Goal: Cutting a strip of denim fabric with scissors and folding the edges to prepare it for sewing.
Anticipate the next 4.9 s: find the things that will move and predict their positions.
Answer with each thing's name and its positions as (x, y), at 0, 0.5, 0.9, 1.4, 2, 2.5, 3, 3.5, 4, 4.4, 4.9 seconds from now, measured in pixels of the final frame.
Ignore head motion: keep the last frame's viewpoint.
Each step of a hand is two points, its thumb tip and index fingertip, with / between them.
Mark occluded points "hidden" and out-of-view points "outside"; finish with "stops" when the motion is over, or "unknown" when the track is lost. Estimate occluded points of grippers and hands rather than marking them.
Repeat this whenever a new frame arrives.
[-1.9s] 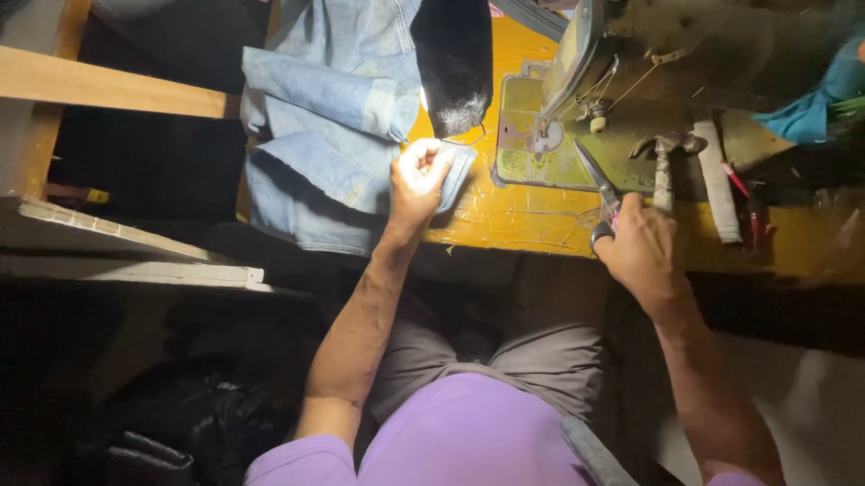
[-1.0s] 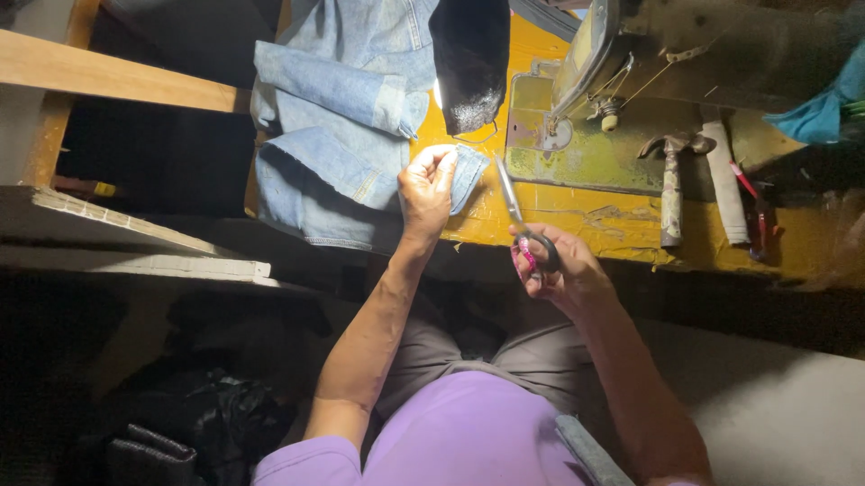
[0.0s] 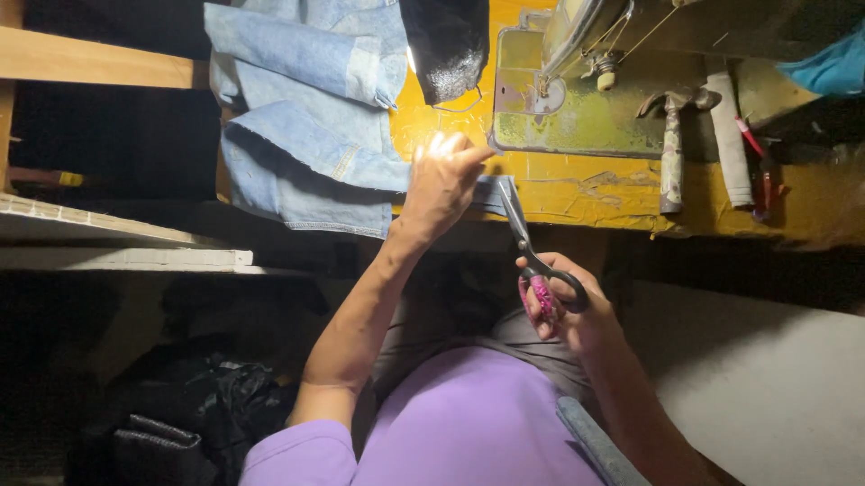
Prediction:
scissors with pink and black handles: (528, 254) (525, 253) (531, 249) (612, 165) (605, 160) stops
long light blue denim strip: (354, 162) (358, 162) (359, 165) (350, 165) (366, 247) (433, 308) (602, 201) (596, 193) (603, 186) (596, 181) (594, 172)
left hand: (481, 167)/(493, 160) (500, 170)/(494, 177) (496, 174)/(487, 175) (488, 196)/(478, 183) (592, 243)/(603, 248) (379, 156)/(368, 157) (384, 151)/(373, 151) (377, 169)/(371, 152) (385, 161)/(381, 166) (364, 154)/(355, 158) (355, 146)/(345, 149)
right hand: (553, 280)/(523, 264) (552, 269)/(518, 258) (548, 266)/(524, 252) (600, 201)/(608, 187) (501, 259)/(515, 244) (427, 346)/(429, 329) unknown

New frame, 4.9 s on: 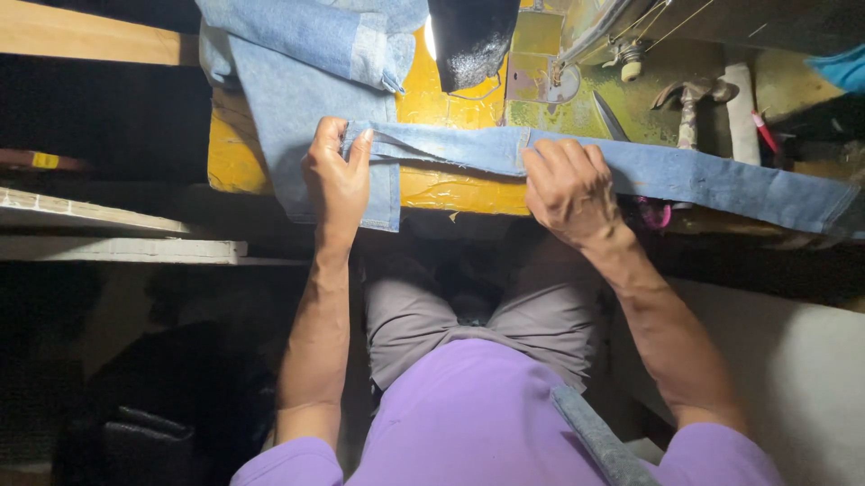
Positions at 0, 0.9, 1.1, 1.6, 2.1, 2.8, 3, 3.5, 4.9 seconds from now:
long light blue denim strip: (615, 165) (618, 178) (622, 179) (622, 184) (621, 184) (619, 184) (622, 183) stops
left hand: (363, 132)/(352, 134) (424, 165)/(422, 154) (421, 167)/(424, 157) (414, 167)/(419, 167) (460, 183)/(469, 162) (482, 194)/(506, 176) (484, 194)/(507, 178) (489, 195)/(513, 176) (497, 191)/(507, 169)
right hand: (530, 175)/(527, 159) (533, 163)/(537, 156) (519, 168)/(525, 157) (522, 176)/(528, 177) (523, 180)/(525, 174) (517, 172)/(522, 169) (524, 165)/(529, 170) (529, 171)/(536, 146) (530, 168)/(534, 162)

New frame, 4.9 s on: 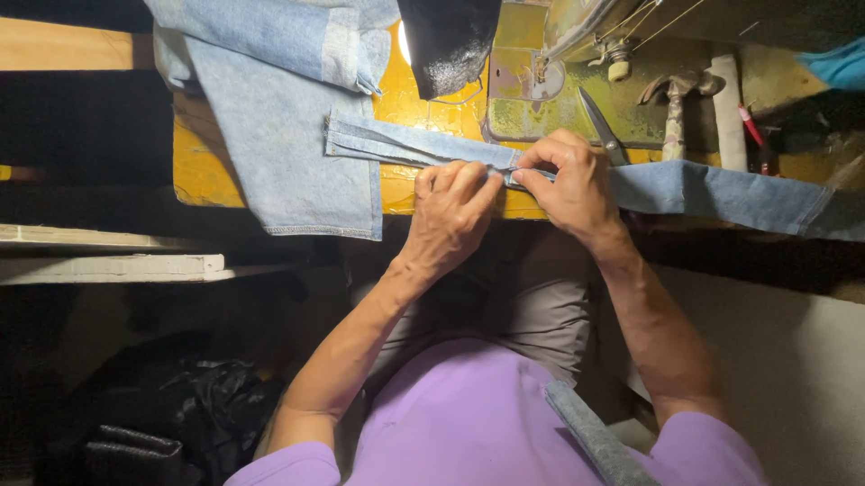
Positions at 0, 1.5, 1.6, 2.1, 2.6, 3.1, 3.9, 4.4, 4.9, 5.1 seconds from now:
long light blue denim strip: (616, 185) (634, 195) (637, 196) (625, 163) (630, 159) (603, 148) (605, 198) (545, 146) (556, 142) (534, 135)
claw hammer with wrapped handle: (674, 119) (674, 119) (674, 119) (674, 119) (674, 119) (674, 119) (695, 135) (564, 155) (578, 146) (560, 141)
left hand: (486, 199)/(496, 178) (514, 171)/(498, 164) (491, 154)/(479, 155) (367, 111)/(340, 107) (509, 142)/(521, 130) (504, 142)/(523, 126) (495, 148)/(520, 131) (505, 142)/(518, 126) (508, 138)/(514, 113) (507, 140)/(509, 109)
right hand: (520, 174)/(523, 168) (536, 175)/(541, 172) (538, 177)/(542, 176) (525, 118)/(526, 116) (526, 115)/(530, 112) (621, 162)/(624, 162) (689, 154)/(704, 141) (561, 168)/(564, 142) (575, 161)/(583, 132) (566, 150)/(565, 122)

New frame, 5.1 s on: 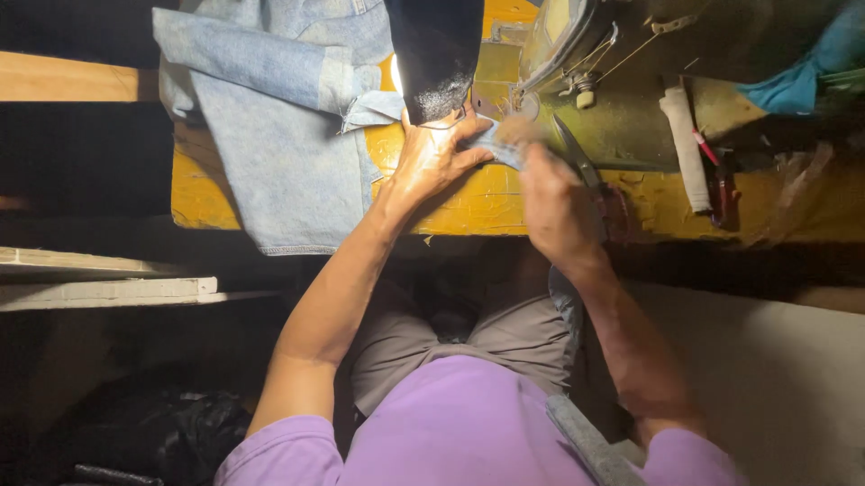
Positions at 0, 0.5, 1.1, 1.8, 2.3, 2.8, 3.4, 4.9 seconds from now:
long light blue denim strip: (511, 153) (535, 159) (502, 153) (529, 156) (545, 153) (534, 160) (514, 157) (518, 207)
claw hammer with wrapped handle: (534, 155) (561, 137) (526, 153) (558, 159) (519, 173) (563, 151) (539, 141) (658, 173)
left hand: (487, 157)/(488, 130) (480, 137)/(483, 132) (478, 139)/(483, 132) (480, 139)/(485, 131) (477, 127)/(479, 120) (470, 149)/(475, 143) (472, 149)/(478, 141) (430, 122)/(443, 108)
right hand: (540, 163)/(538, 139) (555, 160)/(552, 135) (522, 162)/(517, 136) (540, 177)/(541, 162) (516, 184)/(516, 156) (553, 162)/(545, 143) (535, 149)/(533, 131) (558, 238)/(536, 209)

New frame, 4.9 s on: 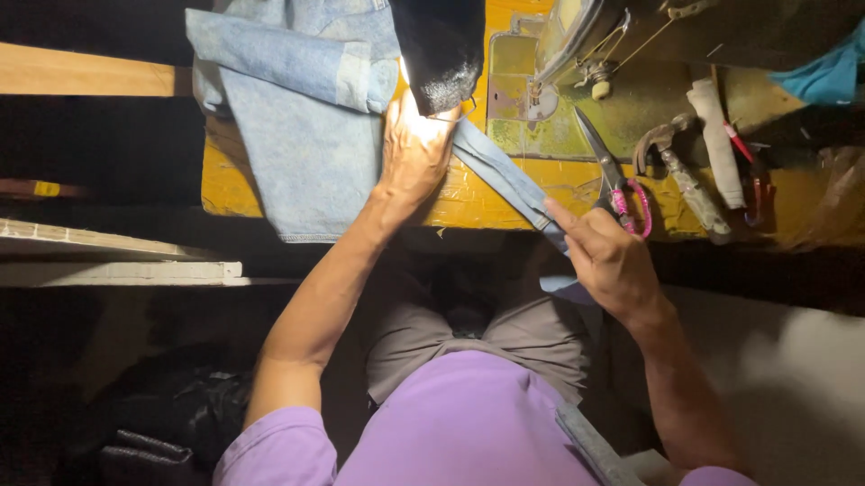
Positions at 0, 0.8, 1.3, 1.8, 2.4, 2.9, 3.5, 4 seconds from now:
long light blue denim strip: (530, 203) (508, 208) (476, 204) (486, 208) (486, 207) (479, 195) stops
left hand: (443, 116)/(456, 103) (467, 127)/(442, 123) (465, 152)/(445, 96) (468, 146)/(445, 119) (465, 121)/(437, 82) (467, 119)/(447, 96) (469, 144)/(454, 89) (471, 155)/(452, 102)
right hand: (571, 235)/(548, 205) (523, 243)/(506, 211) (485, 237)/(470, 208) (496, 247)/(484, 214) (498, 248)/(485, 215) (487, 229)/(474, 194) stops

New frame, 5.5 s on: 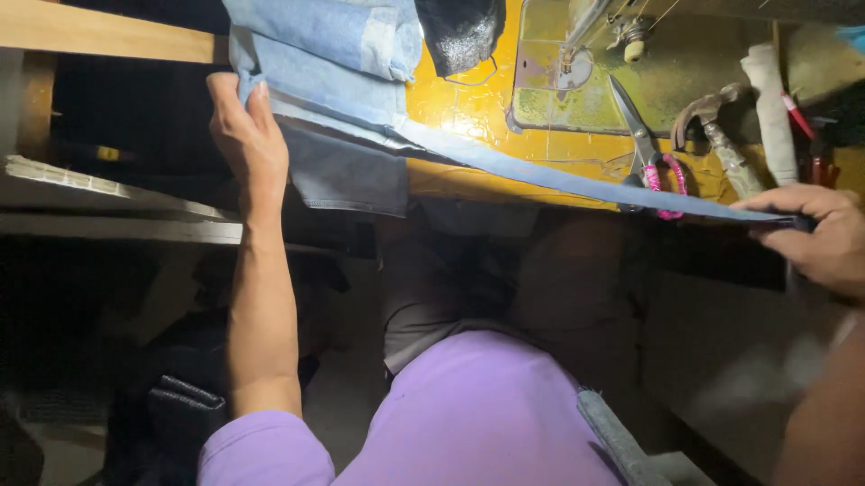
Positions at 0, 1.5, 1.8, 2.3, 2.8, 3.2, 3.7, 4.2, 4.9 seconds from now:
long light blue denim strip: (541, 174) (492, 154) (495, 154) (503, 150) (504, 145) (503, 144) (503, 146) (509, 146) (499, 151)
left hand: (255, 84)/(247, 89) (375, 165)/(391, 134) (392, 168)/(407, 139) (397, 170)/(417, 143) (398, 167)/(410, 139) (399, 163)/(414, 143) (441, 143)/(410, 140) (421, 144)/(404, 137) (430, 145)/(409, 136)
right hand: (756, 233)/(734, 206) (607, 179)/(606, 167) (527, 176)/(518, 144) (443, 158)/(433, 153) (456, 143)/(450, 147) (457, 138)/(446, 146) (460, 143)/(453, 154) (464, 143)/(456, 154) (497, 155)/(489, 162)

